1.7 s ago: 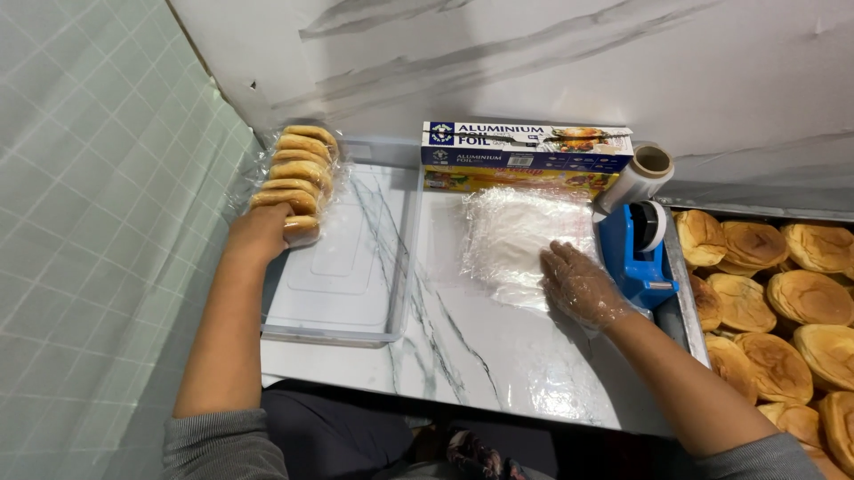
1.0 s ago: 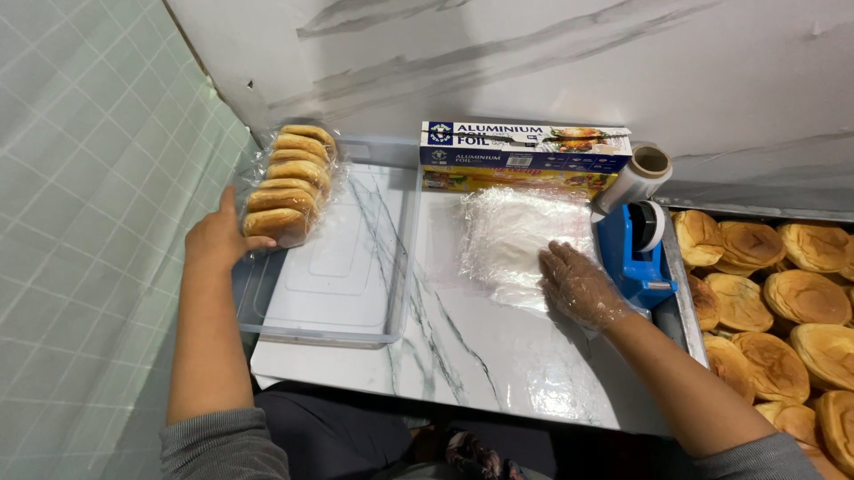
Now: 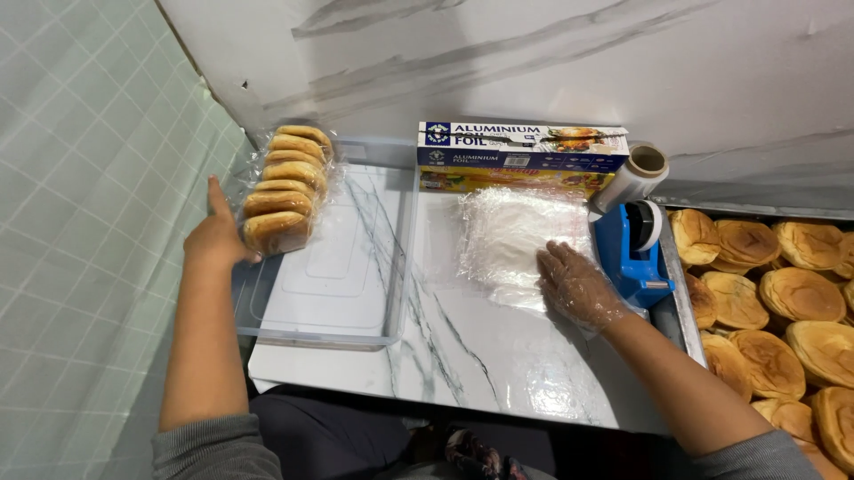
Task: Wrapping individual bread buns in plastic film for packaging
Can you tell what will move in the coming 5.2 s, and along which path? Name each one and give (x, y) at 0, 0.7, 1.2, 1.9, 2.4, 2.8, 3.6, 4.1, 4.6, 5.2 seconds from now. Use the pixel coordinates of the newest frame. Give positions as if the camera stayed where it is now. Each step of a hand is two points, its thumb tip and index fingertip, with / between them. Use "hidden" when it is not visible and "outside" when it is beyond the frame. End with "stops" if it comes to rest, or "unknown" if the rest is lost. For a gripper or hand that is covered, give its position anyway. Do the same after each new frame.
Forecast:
clear plastic bag: hidden hidden hidden (531, 268) (534, 262) (531, 259) (539, 251) (554, 267) stops
left hand: (254, 266)/(208, 185) (250, 239)/(218, 186) (253, 246)/(226, 190) (532, 283)/(545, 270) (541, 281)/(539, 248) (528, 259)/(540, 249) (519, 235)/(488, 200) (540, 261)/(534, 241) (535, 255)/(527, 258) (531, 254)/(527, 242)
right hand: (546, 284)/(542, 254) (545, 283)/(540, 253) (545, 284)/(540, 255) (550, 268)/(545, 259) (557, 277)/(554, 261) (557, 257)/(554, 251) (592, 240)/(596, 208) (573, 245)/(582, 246) (568, 253)/(583, 253) (573, 253)/(569, 246)

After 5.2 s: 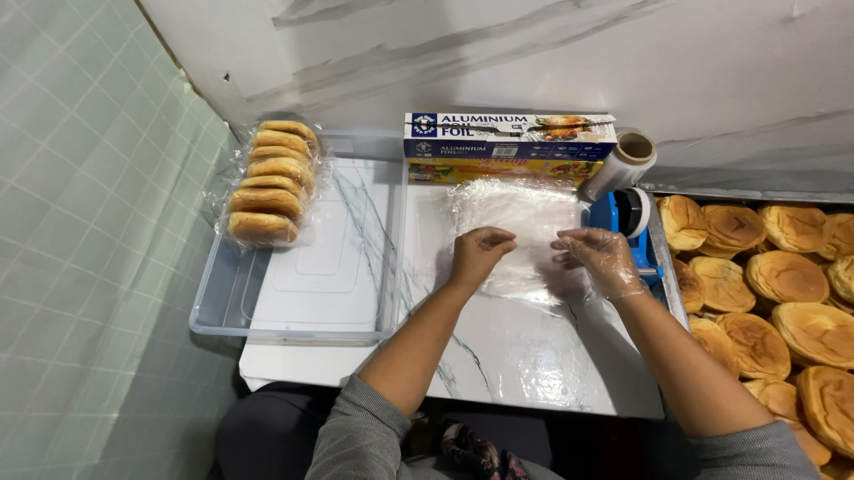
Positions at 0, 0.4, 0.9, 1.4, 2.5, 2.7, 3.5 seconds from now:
clear plastic bag: (536, 260) (533, 262) (536, 268) (538, 259) (558, 269) stops
left hand: (518, 246)/(514, 233) (515, 249)/(499, 246) (522, 255)/(501, 252) (508, 234)/(499, 220) (530, 280)/(531, 245) (533, 291)/(537, 255) (525, 248)/(529, 224)
right hand: (560, 243)/(556, 236) (566, 237)/(563, 242) (555, 246)/(552, 249) (615, 213)/(568, 202) (547, 268)/(534, 228) (549, 269)/(531, 229) (548, 254)/(523, 232)

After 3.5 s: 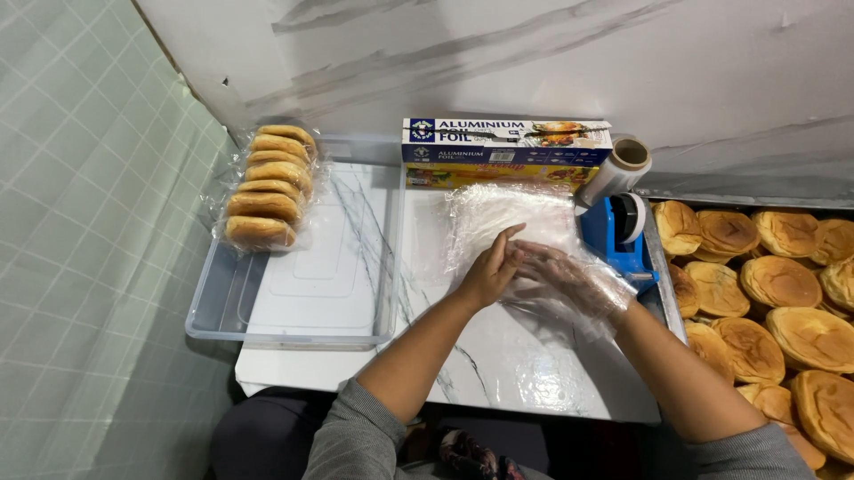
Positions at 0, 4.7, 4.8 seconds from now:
round golden bread bun: hidden (852, 337) (797, 284)
clear plastic bag: (560, 275) (529, 257) (529, 257)
left hand: (522, 253)/(526, 229) (469, 222)/(485, 208) (469, 222)/(484, 207)
right hand: (545, 259)/(520, 237) (834, 315)/(797, 300) (790, 287)/(791, 264)

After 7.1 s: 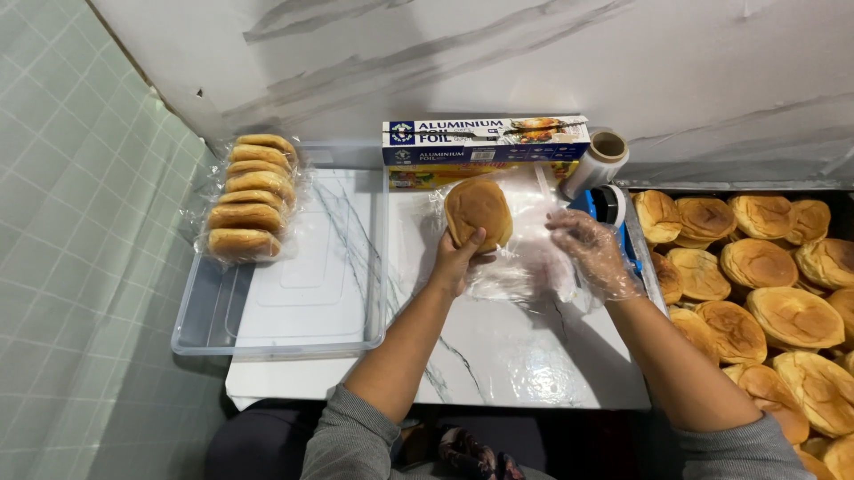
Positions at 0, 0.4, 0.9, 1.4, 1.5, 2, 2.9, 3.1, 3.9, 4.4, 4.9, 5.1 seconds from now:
round golden bread bun: (478, 215) (470, 212) (506, 229) (521, 265) (516, 261) (513, 244) (504, 241) (504, 242) (499, 239) (527, 217) (498, 251) (492, 248)
clear plastic bag: (502, 219) (491, 206) (526, 218) (521, 258) (517, 257) (515, 245) (506, 245) (506, 246) (500, 243) (527, 220) (498, 254) (492, 250)
left hand: (488, 227)/(473, 218) (484, 223)/(466, 213) (481, 228)/(479, 217) (495, 236)/(505, 236) (493, 231)/(503, 235) (487, 224)/(496, 224) (473, 236)/(471, 250) (473, 241)/(470, 253) (478, 234)/(482, 245) (497, 240)/(476, 206) (506, 251)/(502, 235) (495, 241)/(492, 231)
right hand: (552, 230)/(550, 227) (529, 247)/(522, 226) (556, 222)/(543, 211) (544, 242)/(532, 241) (549, 239)/(543, 236) (552, 233)/(547, 229) (544, 249)/(546, 245) (547, 255)/(557, 238) (507, 273)/(501, 236) (519, 242)/(525, 216) (508, 257)/(498, 246) (500, 277)/(497, 259)

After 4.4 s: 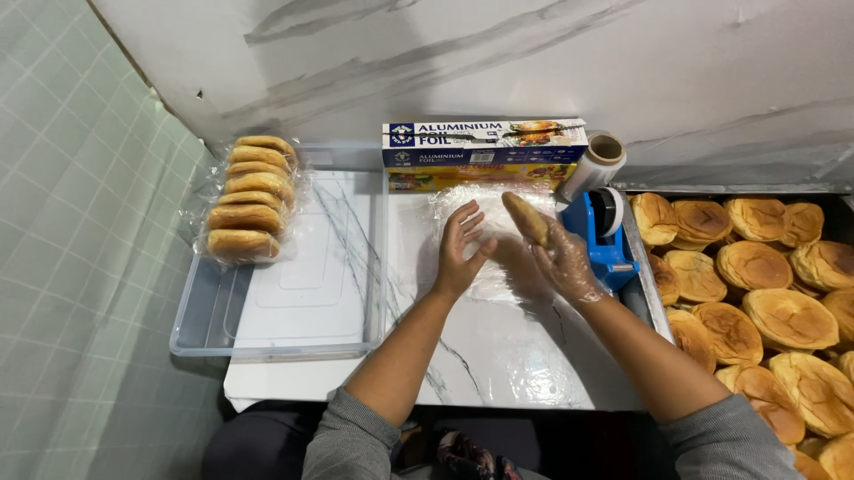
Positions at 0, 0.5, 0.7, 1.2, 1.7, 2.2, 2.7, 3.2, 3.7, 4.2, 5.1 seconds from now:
round golden bread bun: (526, 219) (497, 252) (491, 249) (463, 228) (490, 246) (258, 257) (252, 270) (241, 273) (241, 261) stops
clear plastic bag: (526, 221) (497, 255) (491, 251) (463, 228) (490, 245) (261, 258) (256, 273) (242, 274) (242, 263) stops
left hand: (496, 241)/(476, 207) (505, 252)/(501, 236) (494, 242)/(491, 232) (468, 224)/(462, 217) (502, 248)/(488, 228) (252, 290)/(263, 254) (243, 281)/(253, 264) (226, 304)/(204, 221) (225, 289)/(209, 199) (221, 289)/(168, 204) (211, 284)/(187, 268)
right hand: (518, 243)/(524, 218) (508, 258)/(498, 247) (500, 277)/(497, 259) (522, 263)/(518, 257) (526, 269)/(521, 254) (522, 268)/(512, 249) stops

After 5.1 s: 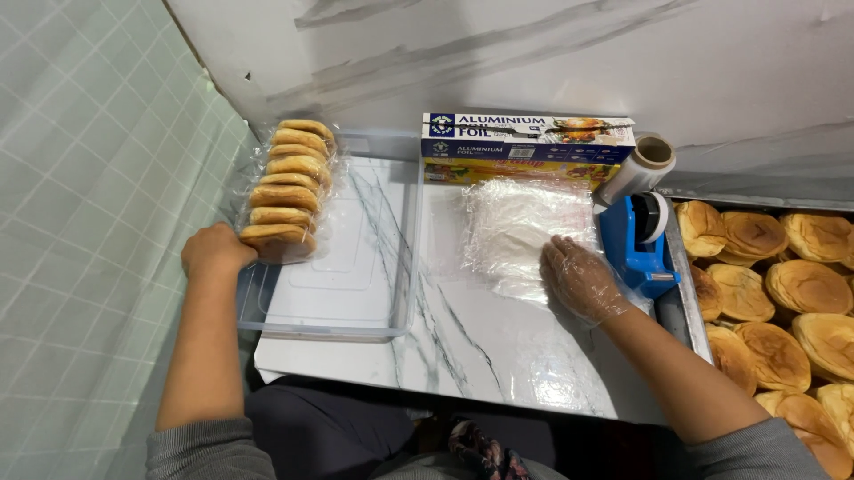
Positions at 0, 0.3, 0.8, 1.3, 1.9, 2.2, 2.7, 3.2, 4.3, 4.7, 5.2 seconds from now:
clear plastic bag: hidden hidden hidden (526, 249) (539, 251) (549, 244) (557, 249) (557, 245) (560, 241) (557, 256) (559, 256)
left hand: (249, 257)/(228, 240) (253, 271)/(209, 220) (291, 268)/(270, 262) (391, 271)/(384, 258) (535, 250)/(541, 242) (529, 230)/(528, 232) (538, 235)/(537, 238) (543, 249)/(539, 251) (493, 207)/(524, 195) (540, 232)/(534, 214) (541, 233)/(527, 229)
right hand: (551, 266)/(545, 247) (550, 267)/(547, 246) (549, 266)/(546, 246) (560, 266)/(549, 249) (561, 254)/(560, 247) (582, 226)/(583, 222) (602, 213)/(591, 209) (581, 237)/(607, 207) (620, 218)/(617, 214) (588, 233)/(585, 233) (590, 235)/(582, 225)

